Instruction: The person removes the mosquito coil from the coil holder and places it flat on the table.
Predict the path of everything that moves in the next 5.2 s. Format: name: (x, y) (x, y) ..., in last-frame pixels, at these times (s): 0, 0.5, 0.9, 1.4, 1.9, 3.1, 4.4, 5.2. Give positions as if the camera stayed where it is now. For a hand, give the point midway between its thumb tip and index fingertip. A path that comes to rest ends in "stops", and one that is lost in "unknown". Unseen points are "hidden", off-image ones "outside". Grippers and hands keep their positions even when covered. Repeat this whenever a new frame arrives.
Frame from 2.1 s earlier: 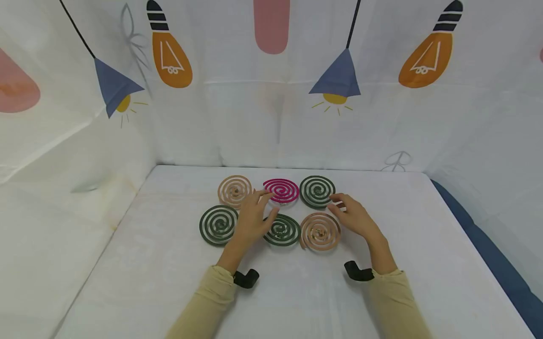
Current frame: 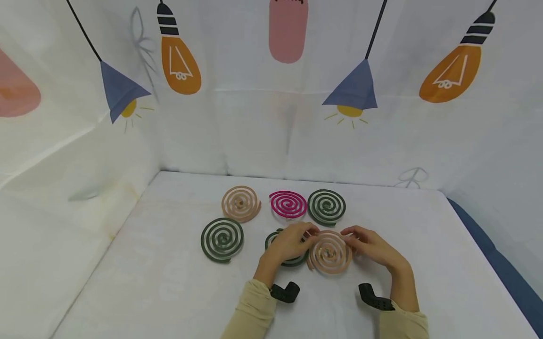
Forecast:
tan mosquito coil: (330, 252) (330, 251) (330, 251) (330, 251) (330, 250) (333, 248) (335, 230) (337, 224)
left hand: (321, 238) (321, 237) (319, 237) (317, 238) (318, 237) (321, 236) (321, 225) (322, 221)
right hand: (347, 240) (350, 242) (349, 244) (348, 245) (347, 244) (349, 243) (357, 223) (359, 221)

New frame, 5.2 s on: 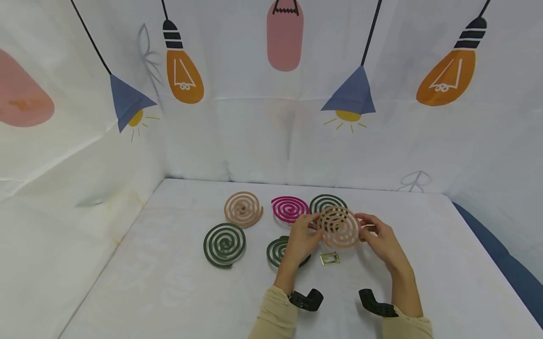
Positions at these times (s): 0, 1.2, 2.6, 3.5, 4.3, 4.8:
tan mosquito coil: (339, 227) (348, 227) (357, 235) (360, 239) (363, 244) (363, 246)
left hand: (324, 224) (331, 225) (343, 231) (346, 235) (350, 240) (349, 247)
right hand: (360, 224) (371, 221) (379, 232) (381, 236) (385, 241) (382, 243)

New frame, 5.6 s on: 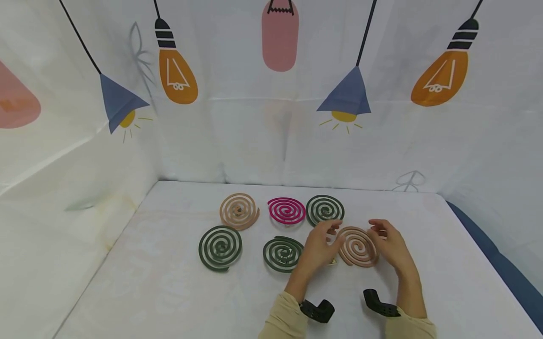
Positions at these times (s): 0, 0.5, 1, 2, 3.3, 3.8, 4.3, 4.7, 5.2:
green mosquito coil: (325, 212) (325, 212) (325, 212) (329, 217) (329, 216) (329, 213) (329, 214) (331, 217) (333, 220)
left hand: (345, 232) (328, 223) (314, 220) (314, 222) (315, 221) (314, 217) (312, 216) (314, 217) (316, 219)
right hand: (373, 228) (359, 221) (351, 215) (350, 218) (351, 215) stops

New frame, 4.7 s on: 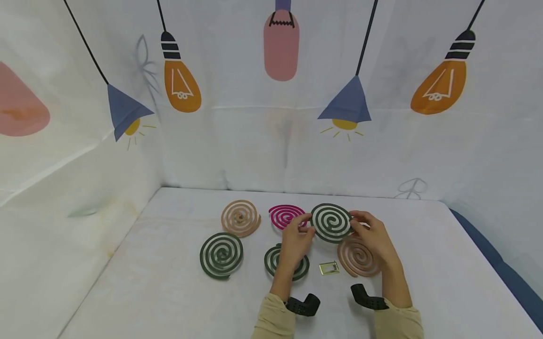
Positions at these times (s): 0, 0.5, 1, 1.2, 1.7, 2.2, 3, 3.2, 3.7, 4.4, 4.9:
green mosquito coil: (332, 223) (334, 227) (341, 231) (342, 233) (346, 236) (345, 237) (352, 243) (353, 244) (357, 249) (360, 252) (359, 253)
left hand: (315, 224) (317, 226) (323, 229) (325, 230) (328, 232) (329, 233) (334, 239) (337, 240) (340, 244) (344, 249) (343, 250)
right hand: (354, 219) (356, 220) (361, 224) (362, 226) (365, 228) (368, 229) (372, 236) (374, 237) (377, 241) (381, 245) (380, 246)

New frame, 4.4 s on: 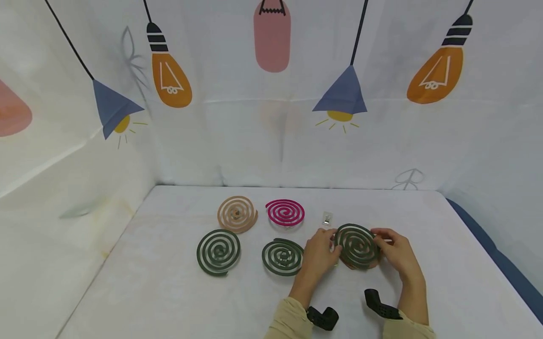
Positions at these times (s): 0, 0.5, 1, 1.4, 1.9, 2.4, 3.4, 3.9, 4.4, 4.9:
left hand: (341, 242) (341, 243) (341, 243) (342, 244) (337, 239) (317, 231) (276, 231) (272, 234) (273, 236) (273, 240)
right hand: (378, 237) (378, 238) (378, 237) (377, 238) (377, 236) (372, 228) (340, 229) (326, 234) (315, 238) (310, 240)

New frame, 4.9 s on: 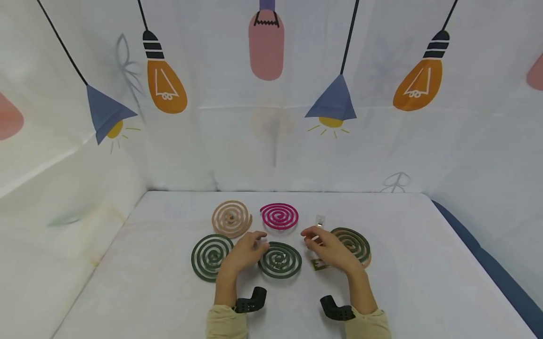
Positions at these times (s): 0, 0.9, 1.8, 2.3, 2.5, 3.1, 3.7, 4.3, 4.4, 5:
green mosquito coil: (280, 260) (280, 260) (278, 256) (279, 252) (282, 251) (293, 250) (304, 249) (307, 248) (308, 247) (313, 247)
left hand: (268, 243) (268, 249) (267, 249) (268, 244) (271, 242) (279, 242) (287, 244) (291, 243) (291, 242) (295, 242)
right hand: (304, 242) (298, 250) (297, 250) (299, 245) (302, 243) (311, 242) (321, 239) (324, 238) stops

